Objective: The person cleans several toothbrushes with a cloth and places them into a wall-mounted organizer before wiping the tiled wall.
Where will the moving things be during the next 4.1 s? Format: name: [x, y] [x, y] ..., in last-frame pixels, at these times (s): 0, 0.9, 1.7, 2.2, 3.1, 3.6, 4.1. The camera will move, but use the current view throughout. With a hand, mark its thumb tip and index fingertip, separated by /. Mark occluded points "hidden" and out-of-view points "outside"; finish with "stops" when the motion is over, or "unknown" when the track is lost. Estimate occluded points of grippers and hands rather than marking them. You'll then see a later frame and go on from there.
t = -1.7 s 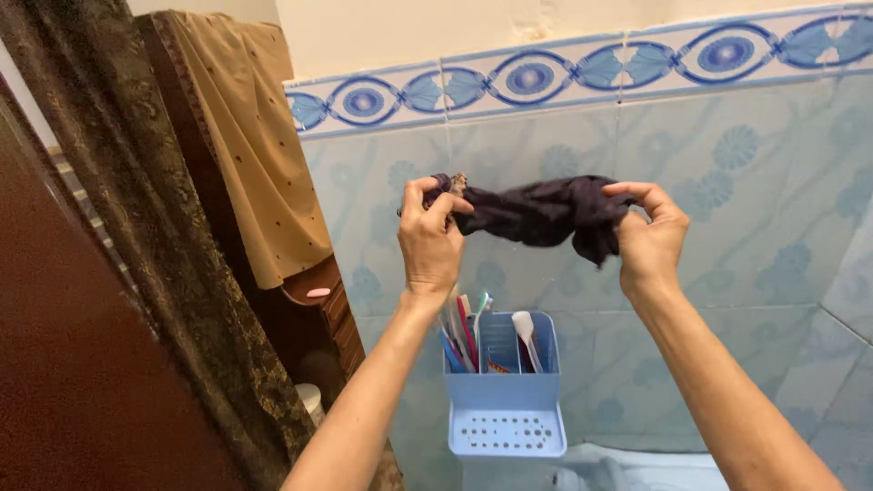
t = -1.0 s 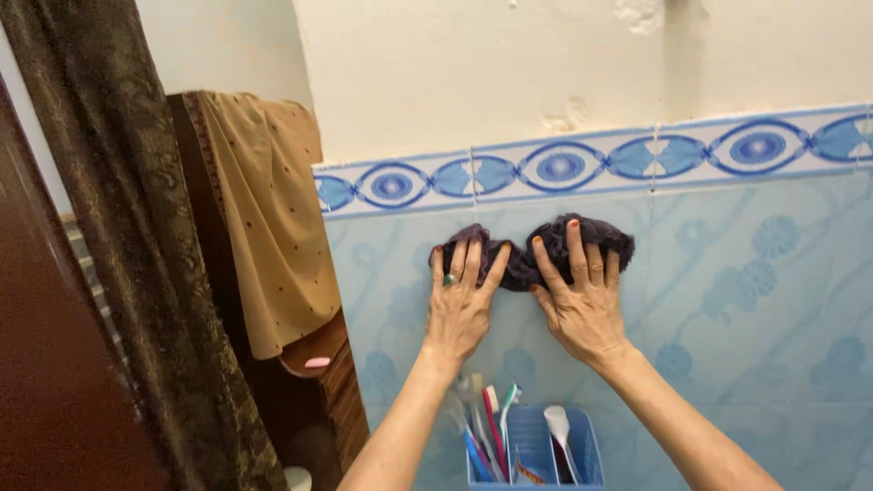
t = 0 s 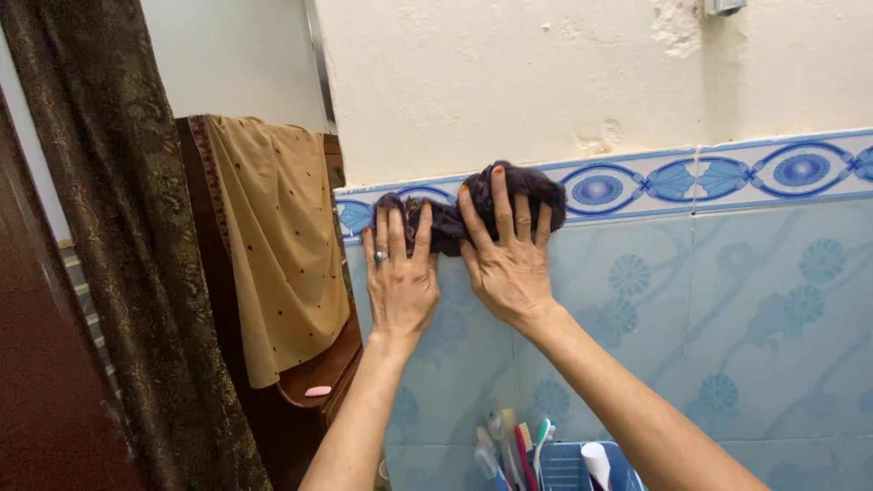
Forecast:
dark purple cloth: [471, 214] [514, 311] [675, 222] [716, 203] [785, 194] [835, 183] outside
left hand: [437, 253]/[426, 203] [491, 352]/[480, 306] [648, 267]/[647, 209] [693, 246]/[692, 185] [759, 230]/[767, 173] [804, 222]/[820, 164] [838, 216]/outside
right hand: [463, 244]/[462, 192] [525, 346]/[509, 302] [670, 266]/[667, 214] [712, 246]/[712, 191] [771, 238]/[781, 178] [817, 232]/[838, 166] [854, 225]/outside

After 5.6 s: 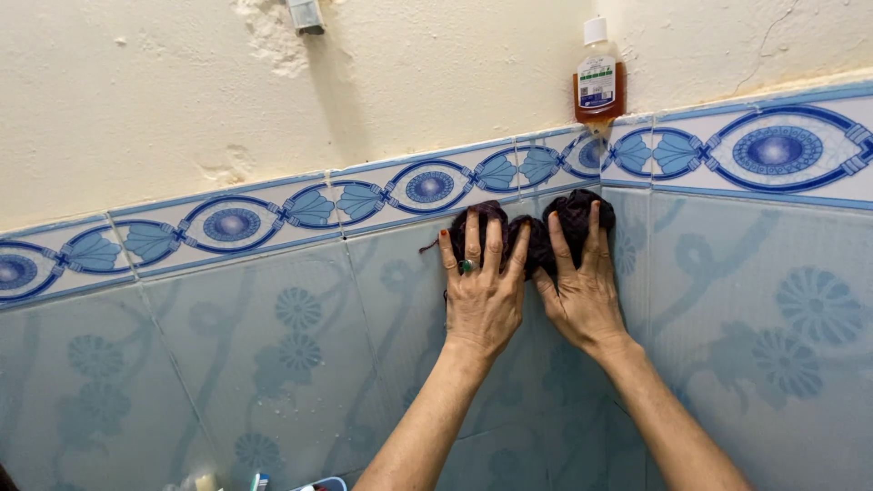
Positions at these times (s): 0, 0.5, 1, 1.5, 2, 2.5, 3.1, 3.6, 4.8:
dark purple cloth: [535, 240] [538, 263] [539, 285] [538, 301] [535, 323] [523, 353] [470, 333] [386, 315] [236, 348]
left hand: [520, 273]/[527, 225] [520, 300]/[530, 253] [521, 319]/[533, 275] [513, 325]/[531, 284] [503, 346]/[528, 307] [482, 373]/[513, 335] [423, 365]/[450, 325] [334, 359]/[355, 310] [206, 410]/[216, 356]
right hand: [531, 271]/[550, 217] [536, 299]/[553, 244] [538, 321]/[554, 267] [540, 332]/[553, 279] [529, 367]/[555, 308] [524, 385]/[542, 337] [469, 361]/[479, 314] [387, 346]/[396, 290] [249, 385]/[211, 341]

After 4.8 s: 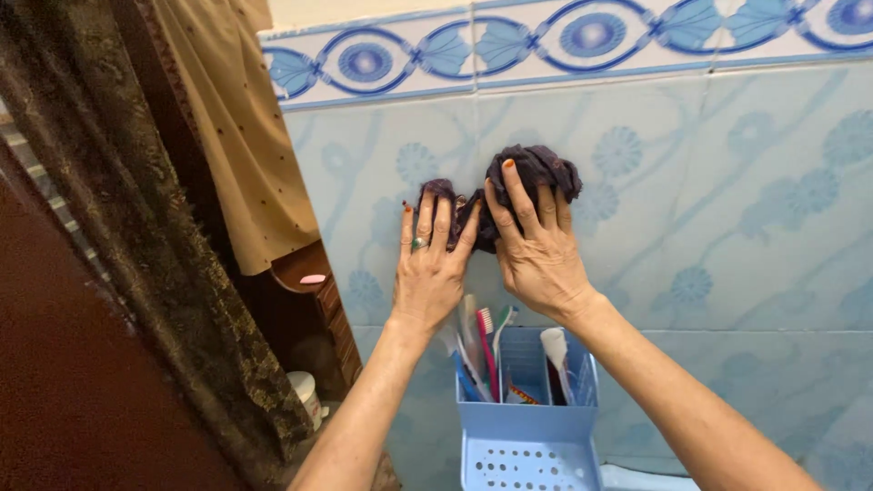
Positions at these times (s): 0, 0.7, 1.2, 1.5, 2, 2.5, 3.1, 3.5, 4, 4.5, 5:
dark purple cloth: [496, 199] [422, 211] [385, 242] [390, 258] [391, 269] [385, 290] [384, 345] [392, 373] [402, 401] [405, 413] [414, 417]
left hand: [453, 252]/[476, 203] [389, 272]/[406, 238] [374, 294]/[382, 261] [372, 305]/[382, 276] [373, 312]/[381, 283] [363, 327]/[370, 301] [354, 374]/[367, 348] [363, 393]/[379, 369] [368, 417]/[393, 396] [367, 429]/[391, 408] [368, 429]/[394, 408]
right hand: [502, 238]/[488, 183] [418, 253]/[400, 195] [371, 279]/[364, 231] [374, 286]/[368, 246] [375, 299]/[370, 259] [378, 320]/[378, 282] [368, 377]/[383, 339] [376, 401]/[395, 368] [380, 423]/[409, 396] [392, 429]/[427, 404] [412, 436]/[455, 413]

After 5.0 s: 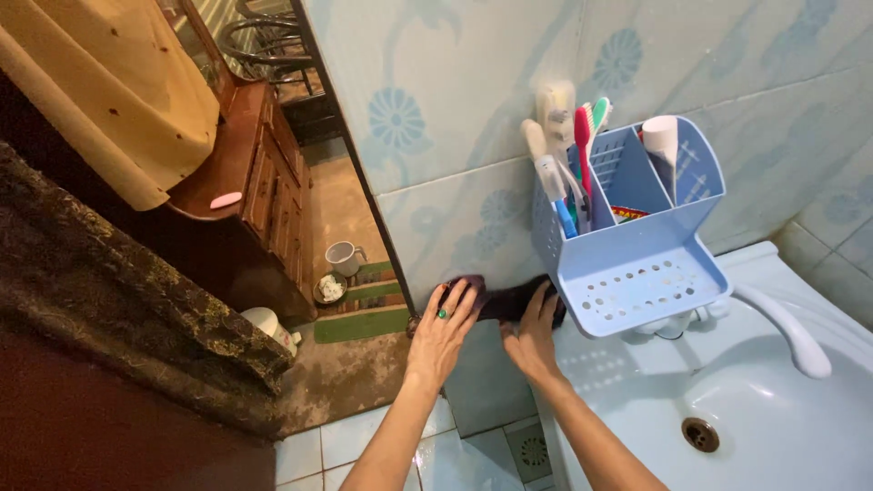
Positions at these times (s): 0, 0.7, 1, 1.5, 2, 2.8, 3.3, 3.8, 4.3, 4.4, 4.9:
dark purple cloth: [503, 301] [505, 397] [695, 453] outside outside outside [818, 9] [851, 24] [832, 91] [812, 110] [755, 169]
left hand: [453, 334]/[477, 300] [459, 419]/[477, 375] [613, 485]/[650, 458] outside outside [754, 57]/[752, 2] [775, 51]/outside [839, 70]/[826, 39] [833, 146]/[806, 114] [821, 179]/[786, 147] [741, 246]/[728, 203]
right hand: [504, 323]/[550, 280] [529, 432]/[542, 376] [719, 443]/[769, 396] outside outside [800, 36]/outside [835, 39]/[837, 0] [847, 63]/outside [831, 121]/[843, 92] [827, 129]/[832, 103] [790, 175]/[775, 163]

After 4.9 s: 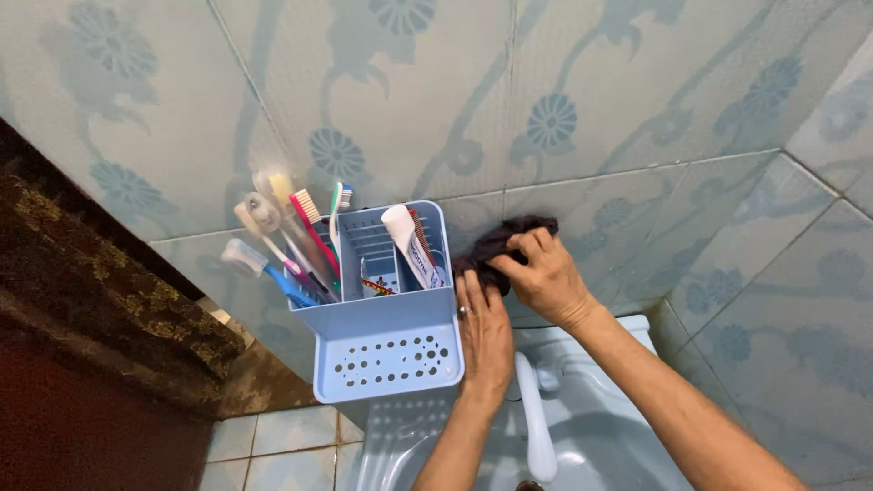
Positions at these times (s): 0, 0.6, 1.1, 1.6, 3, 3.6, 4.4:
dark purple cloth: [499, 254] [480, 252] [483, 304] [536, 336] [554, 248] [541, 272] [535, 296]
left hand: [488, 319]/[485, 278] [515, 326]/[482, 286] [496, 336]/[482, 314] [508, 339]/[515, 321] [540, 268]/[541, 258] [524, 291]/[525, 289] [514, 313]/[515, 311]
right hand: [514, 268]/[493, 258] [489, 240]/[468, 198] [491, 298]/[455, 274] [552, 335]/[532, 315] [549, 272]/[576, 242] [541, 290]/[561, 267] [540, 315]/[550, 295]

